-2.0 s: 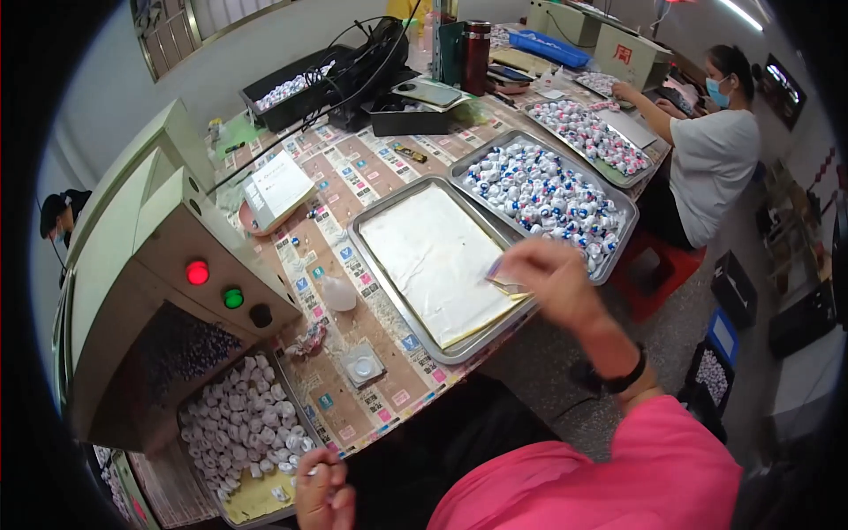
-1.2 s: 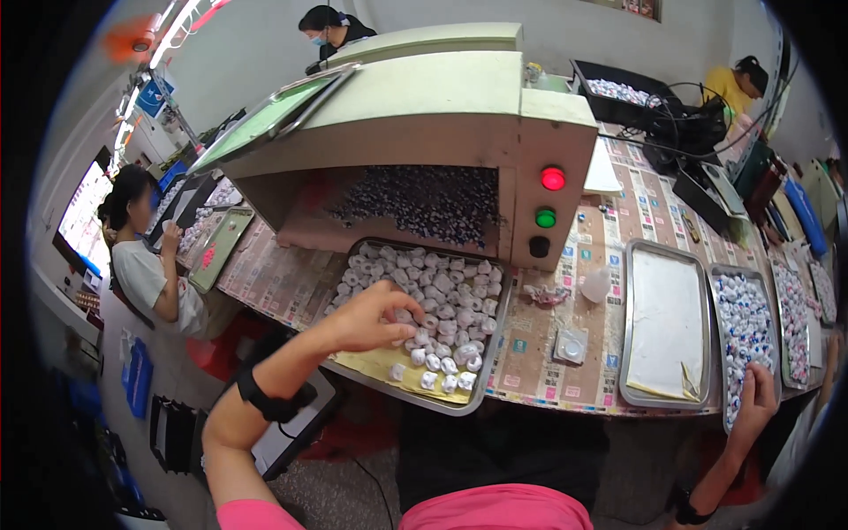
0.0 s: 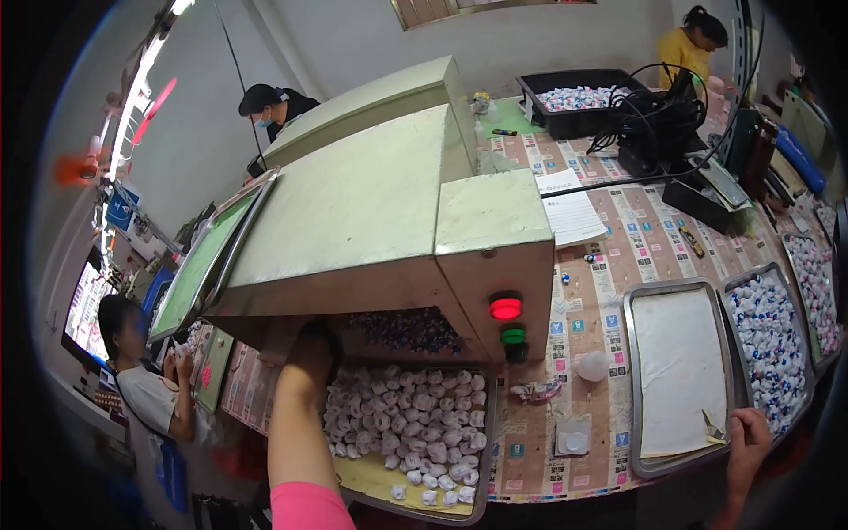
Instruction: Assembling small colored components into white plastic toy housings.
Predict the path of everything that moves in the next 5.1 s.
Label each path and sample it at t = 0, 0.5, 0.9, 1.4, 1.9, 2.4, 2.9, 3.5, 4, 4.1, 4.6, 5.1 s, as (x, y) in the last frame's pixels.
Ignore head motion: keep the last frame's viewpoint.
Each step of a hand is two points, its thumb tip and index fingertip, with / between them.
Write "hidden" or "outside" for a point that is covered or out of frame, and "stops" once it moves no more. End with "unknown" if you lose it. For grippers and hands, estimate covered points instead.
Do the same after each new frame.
handful of small blue components: hidden hidden (382, 321) (581, 470) (677, 396) (673, 418) (667, 431) stops
white plastic toy housing: hidden hidden hidden hidden hidden hidden hidden hidden (431, 480) (426, 481) (520, 523) (534, 505)
small blue component: hidden hidden hidden hidden hidden hidden hidden (690, 426) (615, 467) (613, 459) (582, 438) (578, 435)
left hand: (345, 377)/(337, 346) (351, 354)/(347, 331) (372, 289)/(384, 293) (604, 440)/(604, 417) (684, 404)/(690, 383) (673, 430)/(687, 409) (583, 496)/(599, 481) (416, 500)/(417, 485) (438, 483)/(431, 472) (429, 485)/(427, 477) outside/(538, 511) (530, 517)/(542, 490)
right hand: (738, 422)/(737, 421) (740, 440)/(740, 439) (740, 457)/(741, 452) (711, 492)/(716, 487) (703, 500)/(708, 493) (722, 446)/(724, 439) (705, 421)/(706, 412) (693, 434)/(689, 423) (616, 477)/(614, 463) (615, 468)/(613, 452) (592, 443)/(587, 434) (590, 436)/(583, 431)

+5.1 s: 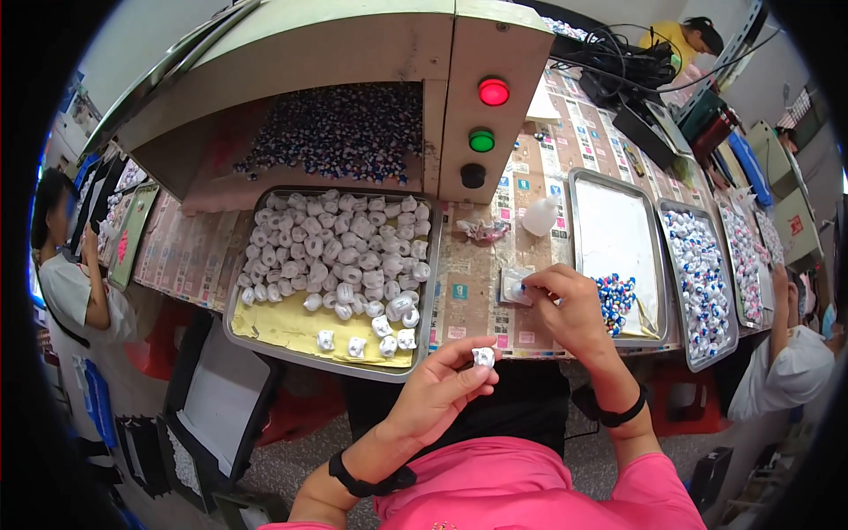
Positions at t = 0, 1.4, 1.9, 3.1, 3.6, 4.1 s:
white plastic toy housing: (484, 358) (503, 365) (713, 312) hidden hidden hidden
white plastic toy housing: (356, 347) (356, 347) hidden (350, 343) (357, 340) (501, 367)
white plastic toy housing: (326, 341) (326, 341) hidden (332, 350) (342, 369) (482, 385)
small blue component: (523, 289) (520, 365) hidden hidden hidden hidden
left hand: (482, 371)/(491, 342) (499, 373)/(502, 351) (400, 362)/(393, 332) (357, 353)/(347, 340) (359, 338)/(362, 324) (490, 354)/(509, 357)
right hand: (536, 292)/(529, 285) (530, 369)/(527, 360) (719, 308)/(722, 305) (634, 321)/(635, 310) (612, 298)/(610, 287) (618, 300)/(613, 289)

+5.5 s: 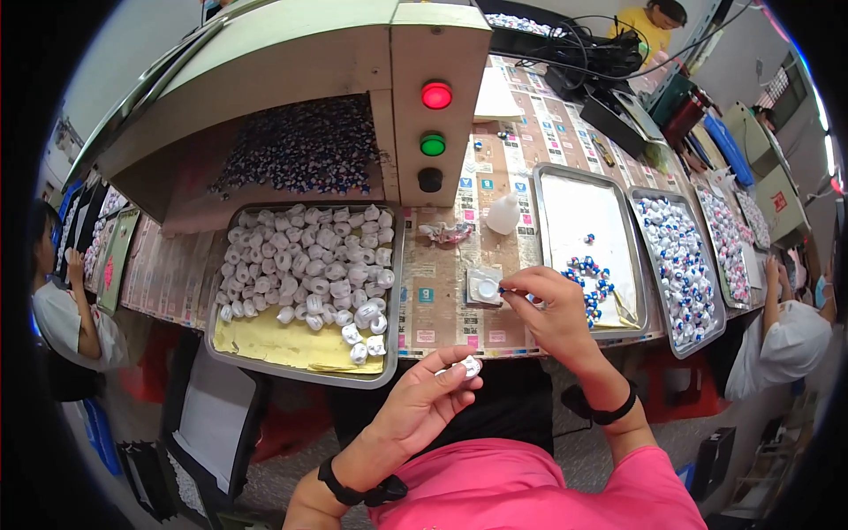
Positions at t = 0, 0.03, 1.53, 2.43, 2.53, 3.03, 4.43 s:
white plastic toy housing: (470, 367) (470, 367) (468, 360) (696, 275) (692, 270) hidden hidden
white plastic toy housing: hidden hidden (441, 373) (449, 379) (450, 373) (455, 374) (451, 359)
small blue component: (501, 290) (498, 290) (481, 358) hidden hidden hidden hidden
small blue component: hidden hidden hidden hidden hidden (593, 269) (491, 288)
left hand: (458, 368)/(468, 354) (459, 369)/(469, 354) (460, 370)/(467, 346) (452, 380)/(462, 353) (452, 382)/(459, 352) (456, 377)/(471, 353) (445, 366)/(455, 344)
right hand: (511, 296)/(507, 285) (509, 295)/(505, 285) (490, 362)/(489, 348) (694, 276)/(698, 273) (692, 272)/(695, 269) (599, 278)/(598, 268) (498, 292)/(497, 286)

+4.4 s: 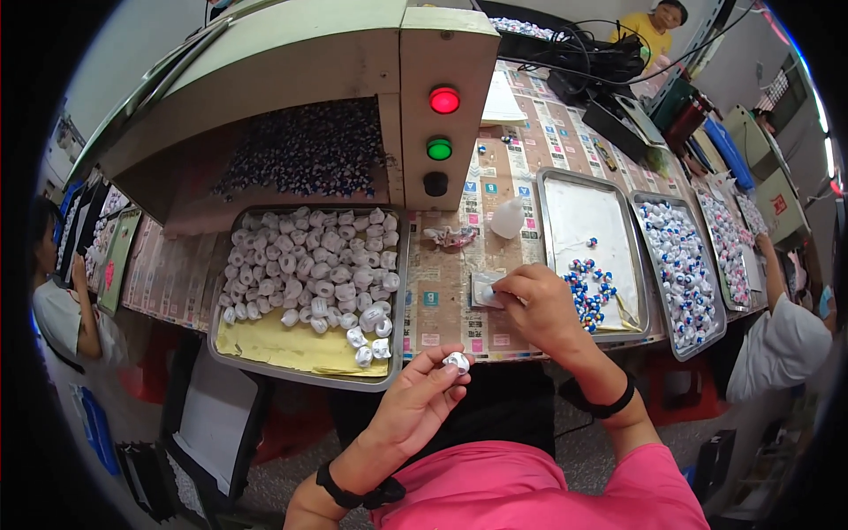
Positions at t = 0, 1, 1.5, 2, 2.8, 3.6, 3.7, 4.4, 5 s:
white plastic toy housing: (456, 362) (471, 362) (564, 293) hidden hidden hidden hidden hidden hidden
white plastic toy housing: (355, 338) (355, 338) (355, 338) (355, 338) hidden (375, 320) (389, 320) (440, 351) (458, 348)
white plastic toy housing: hidden hidden hidden hidden hidden (376, 345) (388, 346) (415, 365) hidden
white plastic toy housing: (363, 355) (363, 355) (363, 355) (363, 355) hidden (365, 364) (376, 365) (415, 392) (434, 387)
small blue component: (494, 291) (485, 361) (571, 294) hidden hidden hidden hidden hidden hidden
small blue component: hidden hidden hidden hidden hidden (572, 283) (571, 287) (494, 290) (489, 315)
left hand: (450, 369)/(459, 347) (469, 372)/(474, 344) (455, 375)/(450, 333) (349, 354)/(335, 312) (347, 341)/(349, 323) (342, 323)/(367, 293) (364, 324)/(387, 296) (429, 356)/(440, 330) (445, 346)/(459, 333)
right hand: (502, 295)/(501, 290) (493, 368)/(491, 355) (578, 303)/(580, 296) (695, 265)/(699, 258) (608, 297)/(609, 288) (572, 290)/(570, 280) (570, 295)/(569, 283) (504, 295)/(501, 286) (502, 317)/(496, 307)

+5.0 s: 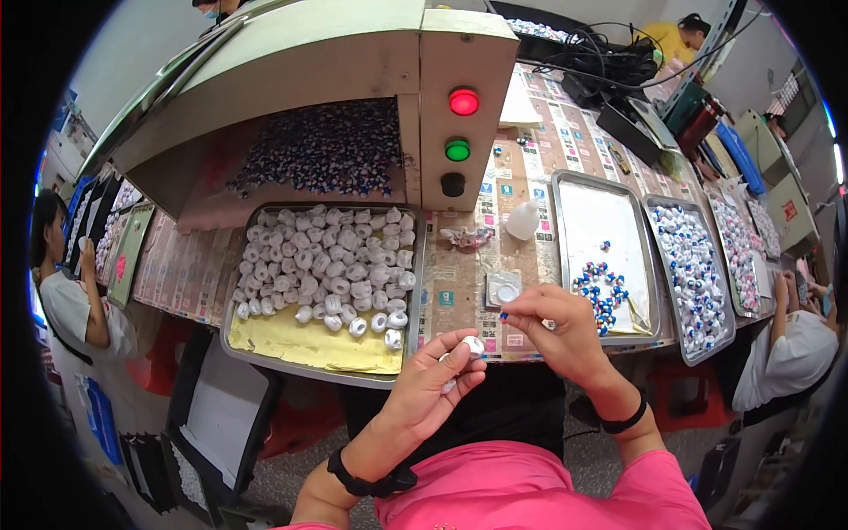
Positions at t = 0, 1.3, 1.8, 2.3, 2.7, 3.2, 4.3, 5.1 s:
white plastic toy housing: (472, 347) (496, 356) (681, 263) hidden hidden hidden hidden hidden
white plastic toy housing: hidden (466, 366) (445, 369) (459, 365) (461, 371) (469, 355) (476, 361) (482, 360)
white plastic toy housing: (448, 386) hidden (438, 395) (449, 398) (447, 403) (445, 392) (450, 398) (460, 396)
small blue component: (504, 315) (508, 357) hidden hidden hidden hidden hidden hidden
small blue component: hidden hidden hidden hidden hidden (589, 267) (508, 293) (492, 359)
left hand: (459, 345)/(473, 332) (490, 362)/(498, 342) (450, 362)/(459, 342) (452, 358)/(468, 341) (453, 368)/(465, 349) (456, 357)/(468, 336) (460, 357)/(477, 345) (474, 363)/(486, 345)
right hand: (516, 317)/(511, 308) (516, 361)/(512, 349) (682, 260)/(685, 256) (649, 276)/(648, 267) (587, 271)/(583, 264) (593, 273)/(593, 264) (518, 297)/(514, 290) (502, 364)/(498, 351)

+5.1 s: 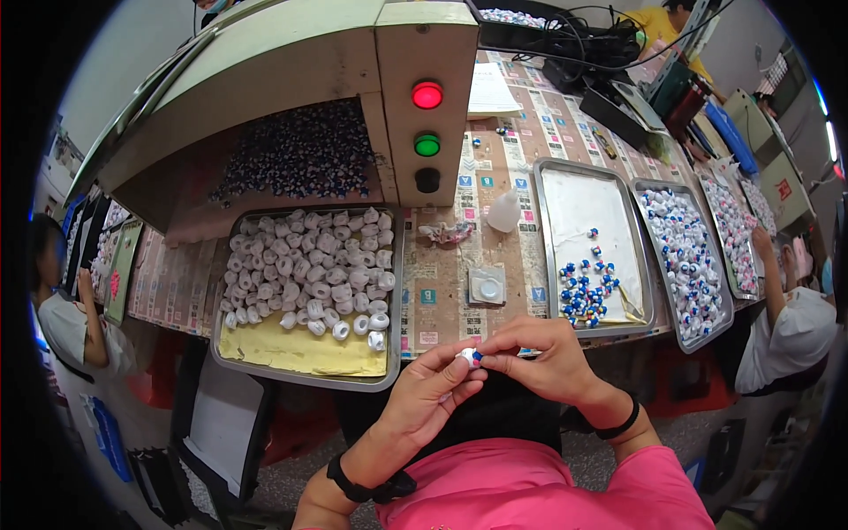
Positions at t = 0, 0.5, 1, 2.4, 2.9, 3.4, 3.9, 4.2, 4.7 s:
white plastic toy housing: (468, 358) (517, 321) (692, 243) hidden hidden hidden hidden hidden hidden
white plastic toy housing: (445, 396) (450, 394) (455, 374) (454, 355) (457, 358) (467, 350) (476, 352) (478, 354) (482, 365)
small blue component: (477, 356) (527, 317) hidden hidden hidden hidden hidden hidden hidden
small blue component: hidden hidden hidden (526, 284) (493, 286) (483, 333) (487, 346) (490, 352) (494, 364)
left hand: (460, 361)/(473, 342) (455, 345)/(471, 327) (451, 363)/(458, 345) (445, 356)/(458, 341) (444, 361)/(459, 345) (456, 356)/(466, 337) (468, 360)/(474, 340) (474, 363)/(478, 341) (479, 377)/(478, 349)
right hand: (488, 361)/(483, 348) (539, 329)/(536, 314) (689, 242)/(691, 236) (535, 288)/(525, 276) (503, 291)/(497, 284) (496, 335)/(488, 322) (499, 351)/(492, 336) (500, 360)/(494, 346) (503, 372)/(498, 357)

